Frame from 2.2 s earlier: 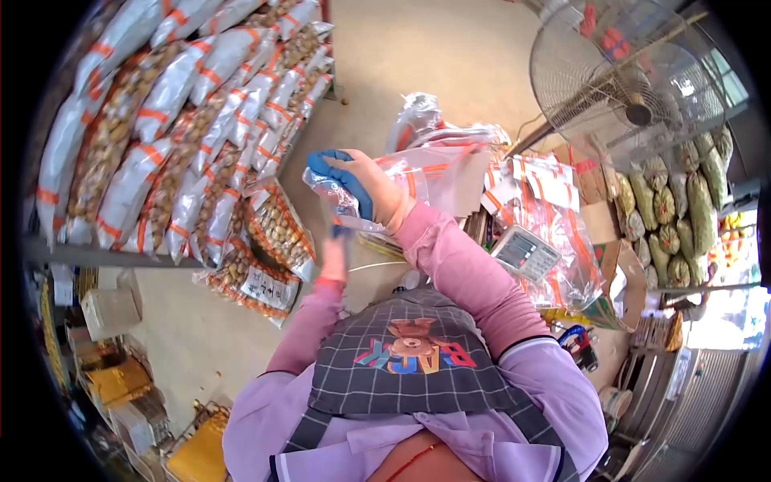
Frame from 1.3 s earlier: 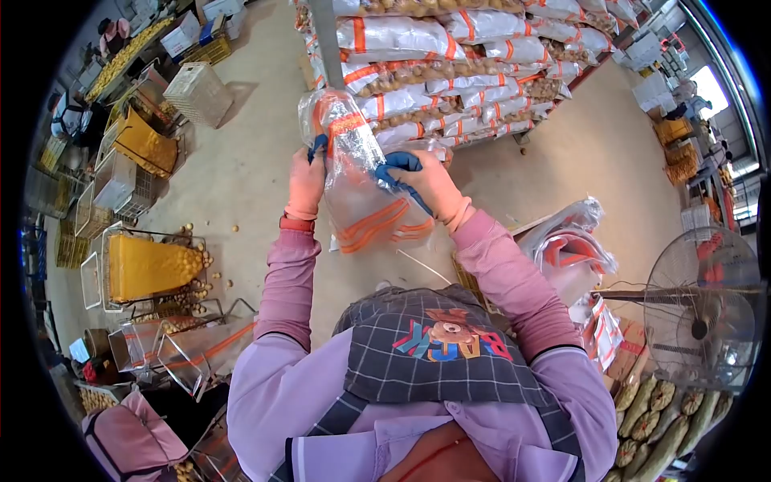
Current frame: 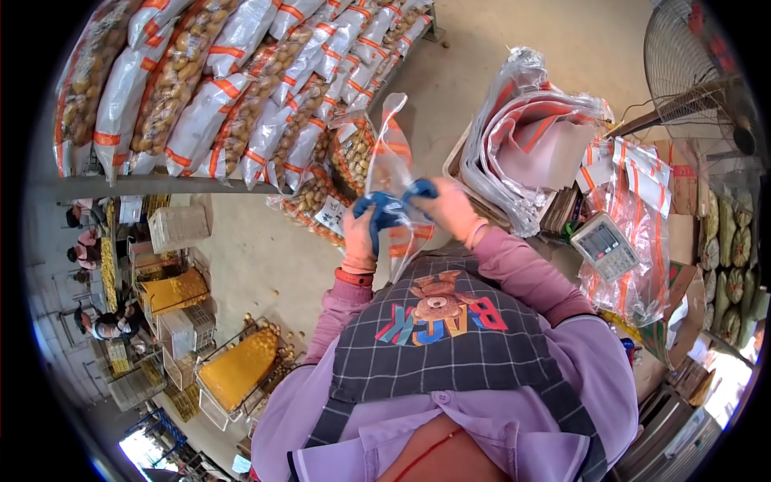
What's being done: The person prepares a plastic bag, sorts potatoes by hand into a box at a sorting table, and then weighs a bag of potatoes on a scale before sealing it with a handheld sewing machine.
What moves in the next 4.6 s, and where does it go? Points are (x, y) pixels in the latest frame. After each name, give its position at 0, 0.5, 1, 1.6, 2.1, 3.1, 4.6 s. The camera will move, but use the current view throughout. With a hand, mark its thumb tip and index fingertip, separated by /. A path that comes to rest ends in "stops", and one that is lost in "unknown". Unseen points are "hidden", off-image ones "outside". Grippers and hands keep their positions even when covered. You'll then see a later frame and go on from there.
clear plastic bag with orange stripes: (393, 181) (439, 154) (494, 180) (458, 214) (443, 282) (357, 196) (452, 209)
white and grey cardboard sheet: (557, 154) (557, 154) (541, 137) (569, 194) (517, 215) (426, 247) (420, 170)
left hand: (369, 202)/(379, 197) (356, 161)/(345, 145) (436, 192)/(427, 158) (456, 234)/(462, 227) (441, 246)/(445, 236) (316, 195)/(320, 194) (407, 387)/(432, 367)
right hand: (415, 201)/(419, 180) (530, 163)/(528, 160) (533, 178)/(530, 173) (627, 207)/(631, 191) (511, 263)/(505, 249) (446, 281)/(457, 258) (420, 163)/(430, 155)

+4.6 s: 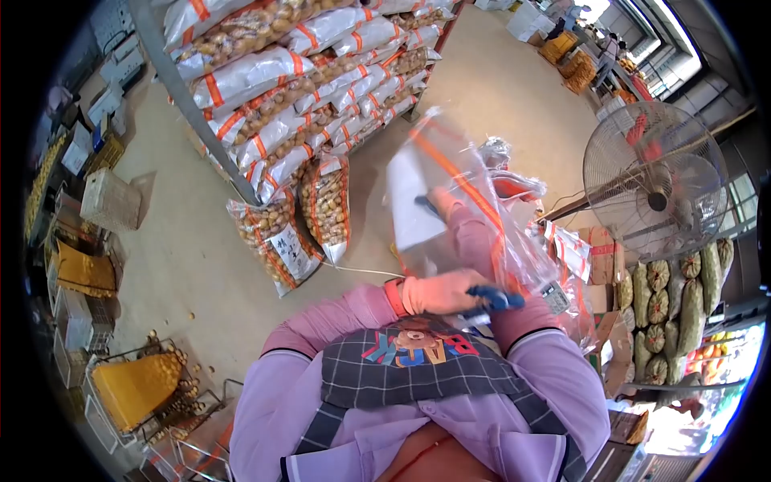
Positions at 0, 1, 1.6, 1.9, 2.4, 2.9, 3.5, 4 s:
clear plastic bag with orange stripes: (476, 211) (526, 288) (542, 284) (554, 268) (518, 349) (497, 355) (550, 306) (548, 301)
white and grey cardboard sheet: (413, 205) (593, 234) (625, 245) (619, 224) (599, 268) (596, 259) (588, 242) (597, 266)
left hand: (493, 304)/(504, 289) (534, 279)/(530, 276) (571, 183)/(573, 189) (562, 219)/(560, 221) (544, 289)/(539, 291) (556, 257)/(551, 269) (574, 259)/(567, 250) (569, 307)/(571, 296)
right hand: (423, 194)/(428, 192) (572, 238)/(568, 235) (599, 263)/(592, 261) (590, 242)/(586, 244) (564, 267)/(560, 267) (572, 276)/(566, 278) (337, 428)/(338, 425) (347, 426)/(343, 424)

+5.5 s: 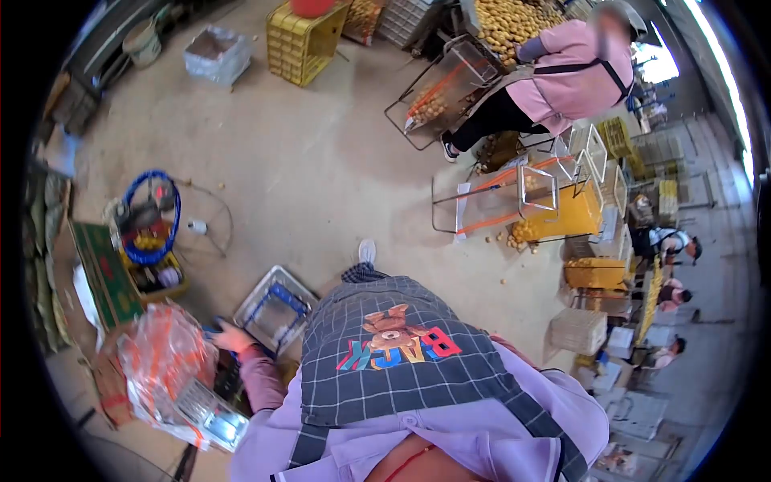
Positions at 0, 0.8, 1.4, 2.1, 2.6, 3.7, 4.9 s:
left hand: (216, 317)/(205, 325) (330, 8)/(323, 16) outside outside outside (397, 29)/(396, 35) outside
right hand: (457, 333)/(455, 331) (442, 118)/(438, 123) (446, 30)/(445, 36) outside outside (443, 77)/(442, 80) (469, 39)/(470, 44)

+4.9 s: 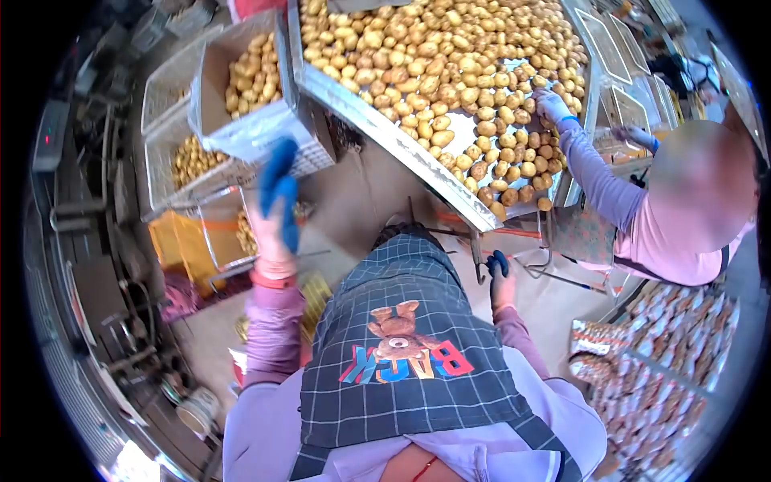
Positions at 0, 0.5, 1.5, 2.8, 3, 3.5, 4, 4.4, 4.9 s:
handful of small potatoes: hidden hidden hidden hidden hidden (388, 73) (411, 79) (415, 72) (414, 54)
right hand: (496, 258)/(496, 250) (427, 140)/(435, 119) (392, 99)/(387, 86) (484, 90)/(482, 83) (482, 88)/(485, 87) (461, 70)/(467, 71) (486, 69)/(488, 62) (482, 72)/(500, 77) (475, 39)/(478, 35)

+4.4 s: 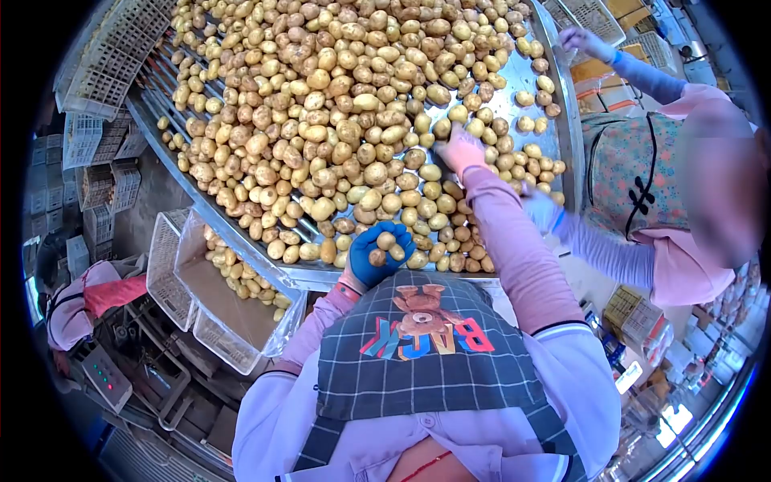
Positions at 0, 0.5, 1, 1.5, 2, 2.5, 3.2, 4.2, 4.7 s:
handful of small potatoes: (385, 248) (373, 241) (359, 249) (313, 331) hidden hidden hidden hidden hidden
left hand: (406, 249)/(402, 232) (375, 236)/(384, 215) (363, 247)/(367, 220) (300, 330)/(309, 323) (269, 322)/(257, 317) (312, 223)/(295, 208) (308, 198)/(302, 179) (303, 376)/(305, 378) (288, 205)/(265, 191)
right hand: (437, 147)/(456, 132) (409, 128)/(407, 115) (426, 123)/(425, 108) (400, 248)/(382, 232) (316, 241)/(308, 221) (447, 170)/(449, 152) (356, 210)/(344, 194) (251, 257)/(237, 241) (417, 218)/(410, 193)

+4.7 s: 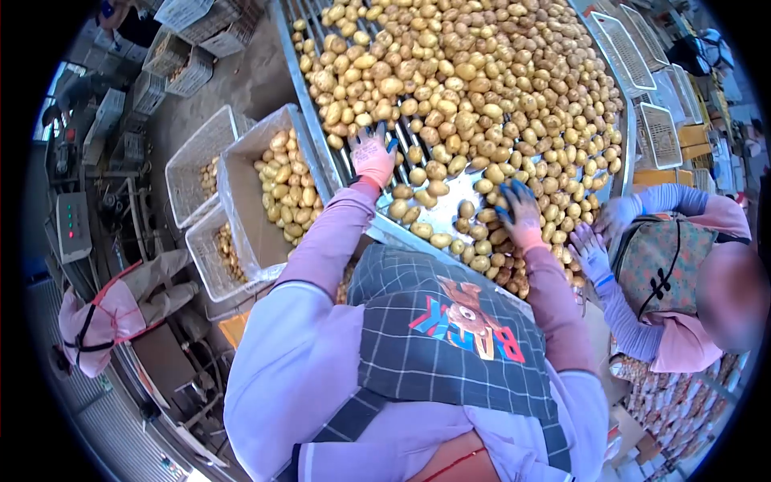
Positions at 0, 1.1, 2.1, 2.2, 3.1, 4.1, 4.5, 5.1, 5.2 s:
handful of small potatoes: hidden hidden (411, 225) (392, 239) hidden hidden hidden hidden hidden
left hand: (393, 148)/(380, 125) (379, 120)/(383, 114) (397, 207)/(420, 201) (378, 226)/(392, 223) (359, 182)/(343, 161) (445, 190)/(449, 163) (456, 198)/(461, 168) (540, 229)/(548, 216) (504, 226)/(505, 213)
right hand: (496, 213)/(500, 190) (438, 187)/(441, 175) (442, 238)/(445, 211) (412, 250)/(407, 220) (430, 245)/(423, 222) (579, 229)/(589, 222) (597, 254)/(596, 239) (575, 222)/(583, 215) (574, 215)/(580, 208)

